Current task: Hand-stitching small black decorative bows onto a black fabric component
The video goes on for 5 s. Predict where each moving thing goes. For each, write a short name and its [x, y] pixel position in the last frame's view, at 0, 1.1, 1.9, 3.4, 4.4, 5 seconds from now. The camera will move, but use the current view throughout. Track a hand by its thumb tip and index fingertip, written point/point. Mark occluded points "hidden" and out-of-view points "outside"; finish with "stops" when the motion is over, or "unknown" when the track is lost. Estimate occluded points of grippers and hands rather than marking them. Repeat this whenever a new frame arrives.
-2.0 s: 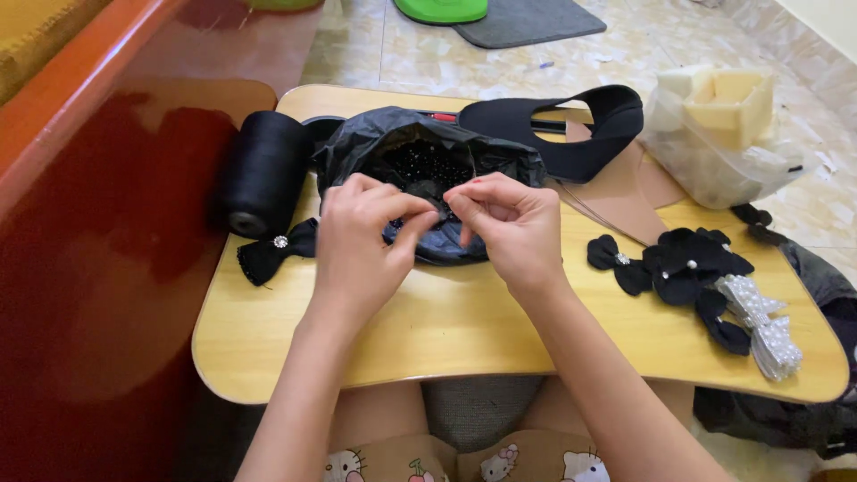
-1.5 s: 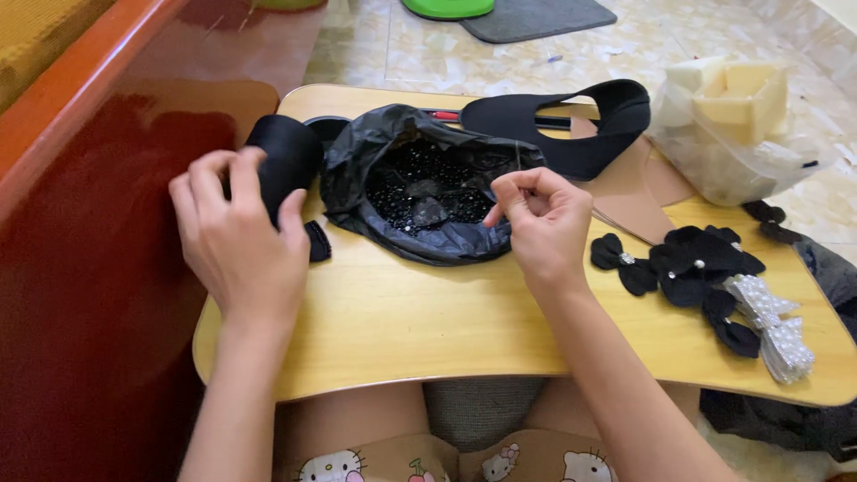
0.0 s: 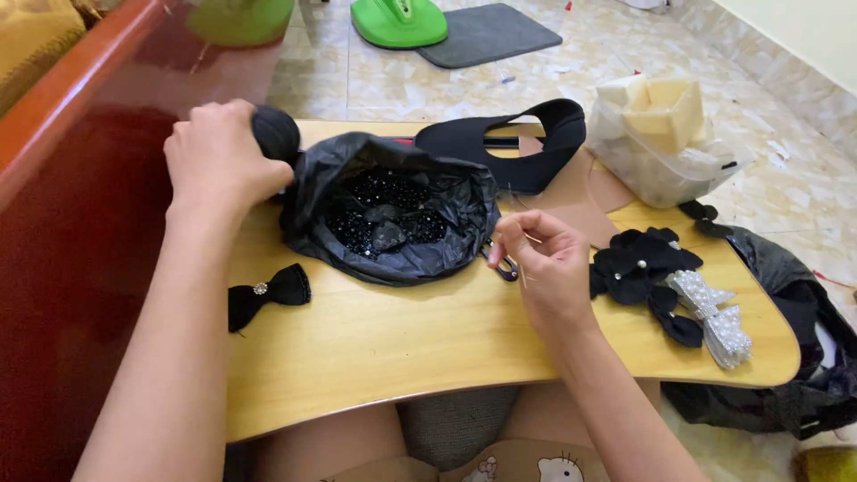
large black thread spool: [268, 145] [288, 121] [274, 150] stops
thin sewing needle with thread: [516, 214] [487, 160] [497, 255] [475, 255] [469, 260] [473, 262]
left hand: [267, 170]/[248, 136] [296, 123]/[270, 75] [488, 261]/[493, 257] [471, 253]/[469, 240] [466, 258]/[465, 240] [477, 263]/[468, 231]
right hand: [501, 220]/[497, 226] [475, 177]/[474, 179] [500, 240]/[504, 238] [496, 268]/[491, 261] [479, 263]/[481, 247] [476, 265]/[480, 245]

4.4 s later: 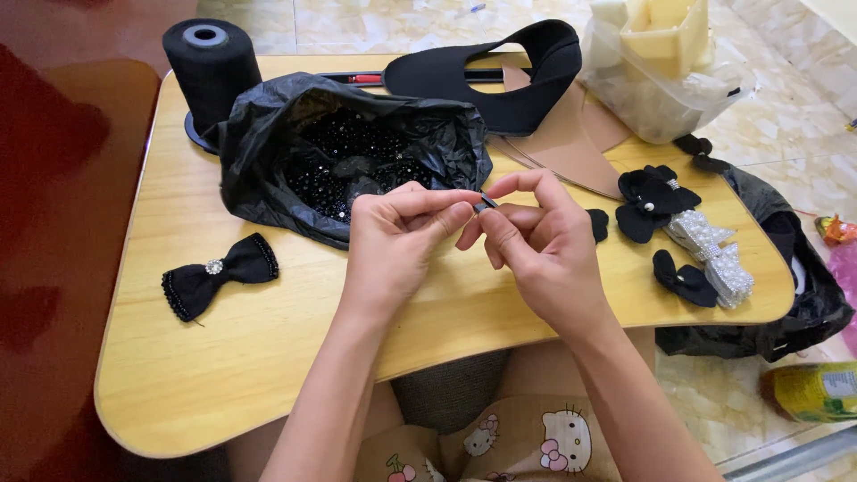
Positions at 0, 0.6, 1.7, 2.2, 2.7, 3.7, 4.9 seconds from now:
thin sewing needle with thread: [475, 210] [479, 212] [479, 216] [479, 215] [478, 217] [482, 203] [404, 179]
left hand: [471, 209]/[468, 187] [485, 213]/[471, 176] [481, 219]/[467, 201] [479, 213]/[463, 198] [480, 216]/[466, 199] [482, 199]/[473, 185] [394, 175]/[402, 175]
right hand: [487, 213]/[489, 194] [484, 216]/[487, 191] [488, 217]/[492, 192] [492, 218]/[495, 193] [484, 222]/[488, 196] [487, 213]/[486, 194] [462, 201]/[461, 186]

